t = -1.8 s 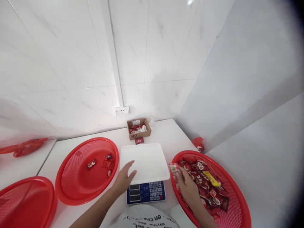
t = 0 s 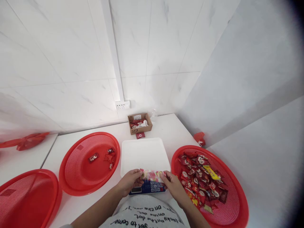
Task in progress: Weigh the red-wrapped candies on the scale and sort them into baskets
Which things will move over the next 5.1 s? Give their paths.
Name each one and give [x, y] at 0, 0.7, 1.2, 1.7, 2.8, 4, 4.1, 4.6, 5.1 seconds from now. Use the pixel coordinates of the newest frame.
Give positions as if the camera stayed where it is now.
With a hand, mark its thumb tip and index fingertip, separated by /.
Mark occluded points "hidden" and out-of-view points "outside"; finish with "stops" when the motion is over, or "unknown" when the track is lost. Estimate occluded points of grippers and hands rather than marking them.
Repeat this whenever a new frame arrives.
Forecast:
long pink and white candy packet: [153, 175] [152, 176] [152, 177] [152, 176] [140, 158] [137, 153] stops
red printed candy packet: hidden hidden hidden hidden hidden hidden hidden [187, 169] [154, 177]
left hand: [144, 171]/[142, 175] [143, 171]/[142, 175] [144, 173]/[141, 175] [143, 171]/[140, 173] [139, 169]/[137, 170] [142, 164]/[140, 157] [142, 165]/[140, 157] [144, 169]/[145, 163] [151, 179]/[152, 173]

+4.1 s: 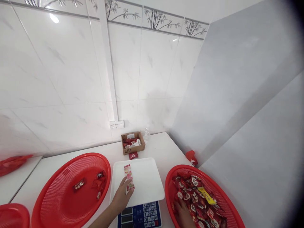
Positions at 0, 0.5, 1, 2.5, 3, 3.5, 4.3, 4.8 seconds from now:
long pink and white candy packet: [129, 177] [128, 175] [129, 177] hidden [103, 177] [89, 183] stops
red printed candy packet: hidden [181, 194] [146, 206] hidden [96, 175] [83, 184] stops
left hand: [134, 190]/[132, 182] [136, 195]/[137, 188] [143, 207]/[145, 200] unknown
right hand: [178, 214]/[173, 202] [183, 199]/[178, 191] [147, 198]/[146, 193] [166, 209]/[169, 195] [167, 204]/[170, 195] unknown

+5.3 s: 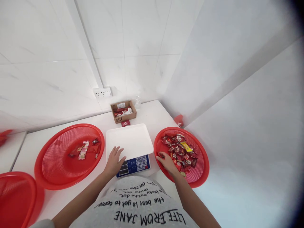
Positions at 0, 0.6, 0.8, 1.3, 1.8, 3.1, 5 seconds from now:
red candy with round white logo: hidden [149, 153] [136, 158] [125, 152] [125, 146] stops
small red and gold candy: hidden [151, 158] [140, 166] [139, 157] [136, 148] [118, 147] hidden
left hand: [124, 156]/[123, 150] [135, 159]/[135, 153] [138, 160]/[140, 159] [129, 153]/[128, 154] [126, 154]/[125, 146] [120, 146]/[121, 146] unknown
right hand: [157, 156]/[157, 153] [150, 148]/[149, 148] [135, 157]/[134, 159] [140, 154]/[140, 150] [152, 152]/[153, 146] [162, 162]/[162, 156] [163, 159]/[162, 156]

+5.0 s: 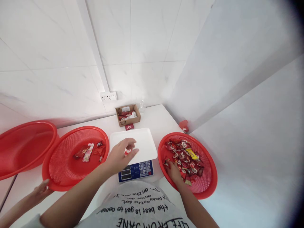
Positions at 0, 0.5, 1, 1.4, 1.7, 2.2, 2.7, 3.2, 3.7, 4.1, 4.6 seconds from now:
red candy with round white logo: [128, 150] [128, 150] [135, 149] [128, 153] [126, 149] [122, 151] [122, 151] [122, 151] [125, 148] [118, 144] [106, 139]
small red and gold candy: hidden [124, 151] hidden hidden hidden [87, 154] stops
red plastic mesh basket: [23, 148] [23, 148] [23, 148] [23, 148] [23, 148] [23, 148] [18, 150] [80, 141] [85, 139] stops
right hand: [168, 166]/[166, 162] [170, 163]/[168, 159] [169, 163]/[166, 159] [167, 163]/[165, 160] [167, 163]/[165, 161] [167, 164]/[165, 161] [165, 164]/[164, 162] [165, 164]/[163, 162] [165, 164]/[163, 162] [165, 164]/[163, 162] [172, 151]/[172, 147]

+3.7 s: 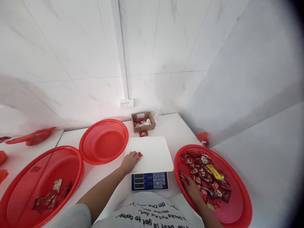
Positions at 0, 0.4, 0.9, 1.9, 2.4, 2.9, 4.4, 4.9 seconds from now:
red candy with round white logo: [139, 155] [133, 149] [121, 142] stops
square red packet: hidden hidden [186, 165] [141, 149] [141, 149] [141, 149] [145, 147] [145, 146]
left hand: [138, 159]/[139, 155] [133, 150]/[134, 149] [140, 152]/[139, 148] [141, 162]/[143, 161] [142, 164]/[144, 163] [142, 164]/[143, 164] [156, 164]/[154, 150] [151, 165]/[152, 154]
right hand: [182, 178]/[179, 175] [182, 178]/[179, 175] [191, 165]/[191, 160] unknown

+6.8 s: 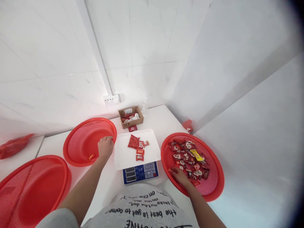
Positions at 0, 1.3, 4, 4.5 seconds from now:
square red packet: [134, 142] [122, 141] hidden hidden
red plastic mesh basket: [33, 192] [33, 192] hidden [78, 183]
left hand: [114, 142]/[116, 140] [124, 138]/[125, 136] unknown

